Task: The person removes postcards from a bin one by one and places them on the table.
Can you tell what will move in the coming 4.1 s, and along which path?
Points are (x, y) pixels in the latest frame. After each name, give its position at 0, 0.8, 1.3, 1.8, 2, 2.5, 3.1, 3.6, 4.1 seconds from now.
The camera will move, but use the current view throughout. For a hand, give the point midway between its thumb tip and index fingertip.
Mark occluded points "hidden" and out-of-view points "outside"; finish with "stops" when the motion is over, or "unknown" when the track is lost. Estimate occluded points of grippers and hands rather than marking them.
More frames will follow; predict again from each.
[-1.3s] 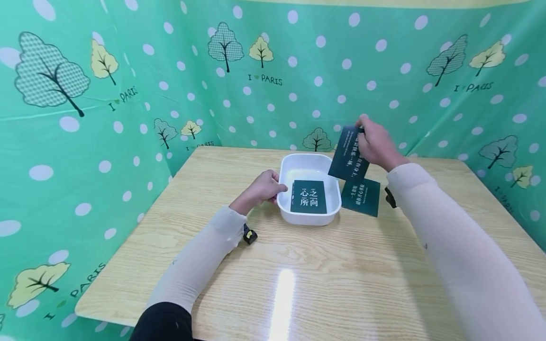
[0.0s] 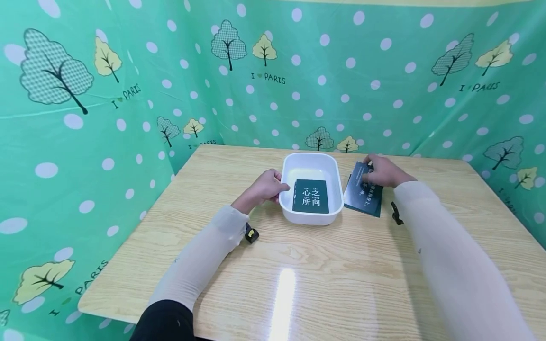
right hand: (362, 170) (359, 180) (347, 164) (323, 163) (315, 169) (304, 184) (305, 189) (306, 184) (308, 174)

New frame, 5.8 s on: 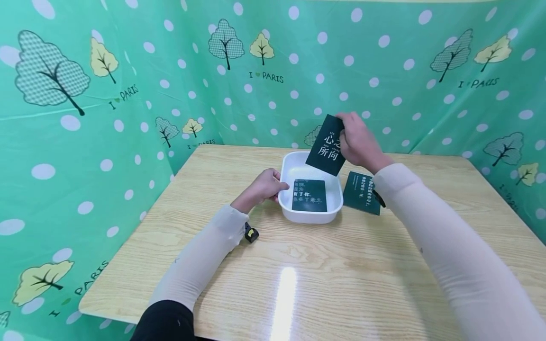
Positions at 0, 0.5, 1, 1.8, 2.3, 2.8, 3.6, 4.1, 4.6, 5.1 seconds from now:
dark green postcard reading 心之所向: (329, 146) (352, 147) (369, 165) (362, 188) (361, 193) (357, 184) stops
right hand: (338, 121) (362, 119) (376, 138) (357, 174) (350, 175) (324, 158) (305, 181) (305, 189) (305, 186) (308, 173)

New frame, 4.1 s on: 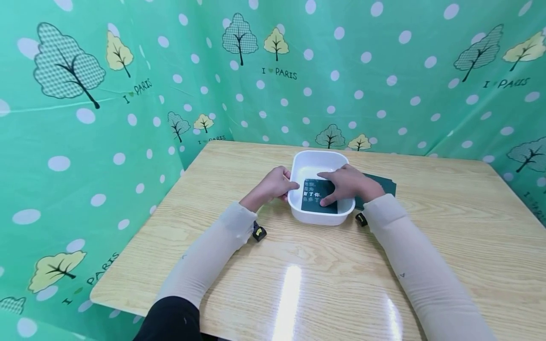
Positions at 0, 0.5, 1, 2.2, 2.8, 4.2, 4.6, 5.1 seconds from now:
dark green postcard reading 有了你: (319, 196) (319, 193) (321, 186) (356, 152) (389, 154) (376, 190) (374, 196) (373, 197)
right hand: (316, 189) (316, 186) (319, 173) (366, 127) (400, 128) (373, 172) (372, 178) (366, 169)

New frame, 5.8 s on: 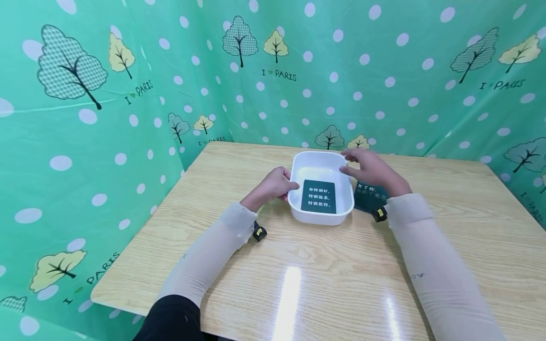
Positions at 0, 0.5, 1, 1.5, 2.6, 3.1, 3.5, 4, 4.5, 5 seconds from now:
dark green postcard reading 你特别好: (318, 196) (318, 196) (318, 196) (318, 196) (319, 193) (324, 187) (328, 181) (340, 165) (367, 154) (382, 163)
right hand: (339, 162) (325, 172) (317, 179) (316, 189) (316, 189) (322, 173) (330, 158) (347, 137) (381, 127) (395, 134)

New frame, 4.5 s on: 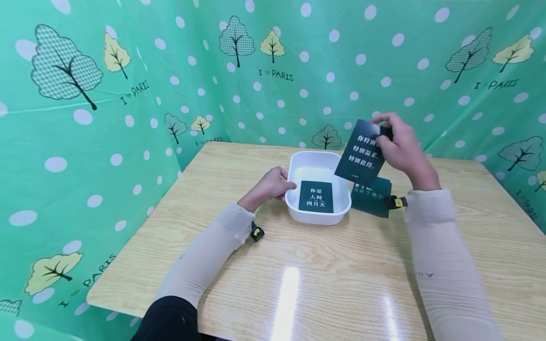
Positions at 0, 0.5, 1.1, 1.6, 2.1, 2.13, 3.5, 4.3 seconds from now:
dark green postcard reading 你特别好: (363, 153) (378, 162) (373, 181) (370, 188) (369, 193) (369, 193) (370, 185) (370, 185)
right hand: (377, 126) (391, 134) (379, 157) (369, 171) (367, 176) (367, 176) (326, 164) (311, 187)

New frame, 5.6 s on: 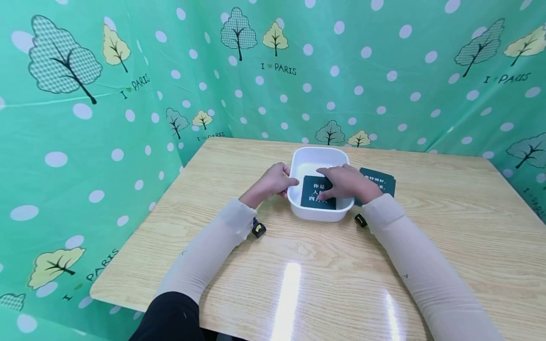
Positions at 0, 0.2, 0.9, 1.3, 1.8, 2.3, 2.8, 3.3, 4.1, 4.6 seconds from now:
dark green postcard reading 你是人间四月天: (318, 192) (318, 192) (319, 185) (319, 183) (324, 170) (342, 156) (372, 152) (386, 165) (376, 183) (375, 188)
right hand: (315, 185) (315, 185) (316, 176) (316, 163) (327, 146) (350, 128) (386, 122) (398, 134) (374, 163) (371, 170)

